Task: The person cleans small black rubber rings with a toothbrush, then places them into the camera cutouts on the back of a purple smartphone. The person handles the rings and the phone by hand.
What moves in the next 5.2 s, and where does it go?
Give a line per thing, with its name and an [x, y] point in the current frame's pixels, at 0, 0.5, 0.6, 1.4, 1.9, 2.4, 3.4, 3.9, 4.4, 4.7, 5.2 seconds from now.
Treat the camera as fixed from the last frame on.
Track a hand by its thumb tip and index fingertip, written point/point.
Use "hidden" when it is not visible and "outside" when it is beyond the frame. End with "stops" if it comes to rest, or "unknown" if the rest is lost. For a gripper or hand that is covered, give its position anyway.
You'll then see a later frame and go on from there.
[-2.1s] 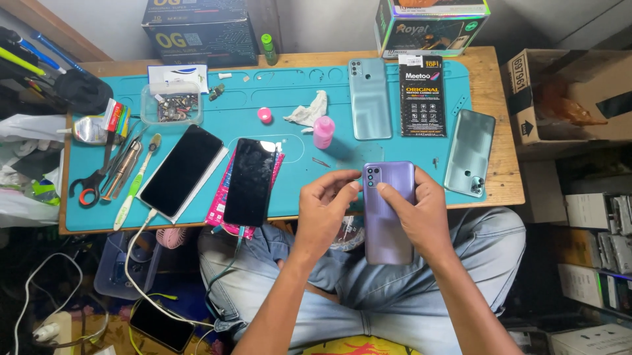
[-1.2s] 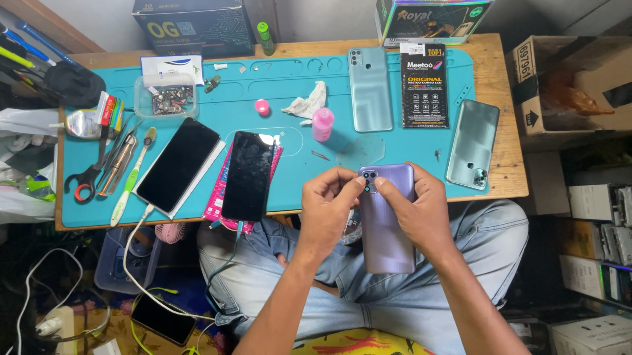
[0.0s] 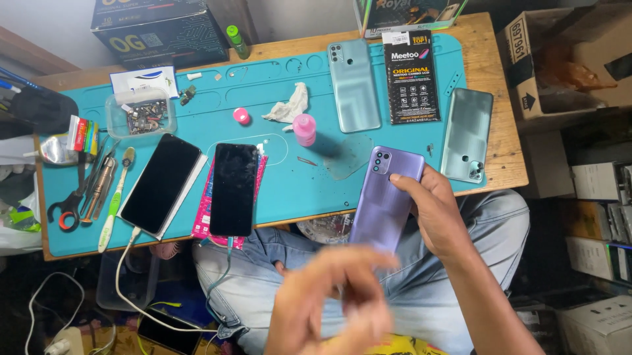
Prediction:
purple smartphone back cover: [386, 201] [380, 212] [378, 211] [380, 200] [370, 188] [394, 186] [458, 202] [466, 200] [433, 204] [403, 217] [396, 223]
small black camera ring piece: [380, 162] [363, 174] [361, 174] [356, 164] [343, 171] [331, 179] hidden hidden [396, 161] [367, 178] [364, 192]
left hand: [361, 230]/[363, 208] [358, 188]/[356, 177] [356, 186]/[354, 177] [353, 183]/[342, 163] [336, 178]/[344, 160] [324, 184]/[335, 170] [403, 103]/[414, 109] [407, 99]/[417, 101] [385, 162]/[392, 147] [361, 182]/[370, 172] [353, 189]/[364, 181]
right hand: [391, 173]/[389, 168] [376, 188]/[380, 186] [374, 187]/[377, 185] [391, 184]/[375, 167] [360, 206]/[352, 168] [401, 164]/[393, 153] [471, 188]/[463, 165] [479, 186]/[470, 162] [443, 194]/[448, 158] [406, 204]/[408, 164] [394, 208]/[394, 170]

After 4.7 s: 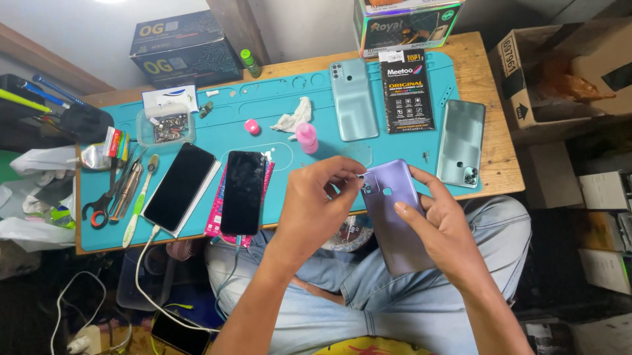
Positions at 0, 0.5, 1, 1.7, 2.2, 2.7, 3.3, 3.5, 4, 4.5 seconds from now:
purple smartphone back cover: [399, 217] [391, 223] [395, 222] [399, 228] [395, 224] [396, 217] [382, 202] [388, 202] [411, 211] [407, 208]
small black camera ring piece: [362, 178] [360, 191] [366, 187] [375, 193] [372, 190] [372, 182] [363, 184] [361, 185] [349, 191] [348, 190]
left hand: [357, 182]/[365, 172] [350, 189]/[359, 182] [355, 179]/[359, 163] [369, 197]/[370, 177] [363, 192]/[364, 171] [358, 192]/[358, 175] [360, 199]/[365, 175] [356, 198]/[361, 178] [342, 193]/[354, 187] [343, 195]/[346, 186]
right hand: [400, 204]/[403, 168] [389, 208]/[390, 174] [396, 204]/[395, 172] [382, 196]/[394, 187] [382, 203]/[388, 177] [387, 204]/[386, 197] [374, 211]/[365, 178] [381, 209]/[374, 182] [410, 197]/[403, 182] [404, 195]/[400, 182]

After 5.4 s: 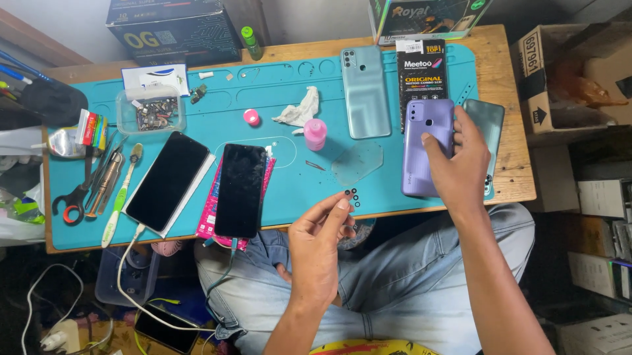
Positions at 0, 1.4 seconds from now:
purple smartphone back cover: [428, 148] [401, 157]
green and white toothbrush: [121, 194] [99, 198]
left hand: [345, 203]/[348, 192] [101, 223]/[107, 212]
right hand: [426, 135]/[458, 107] [344, 207]/[339, 188]

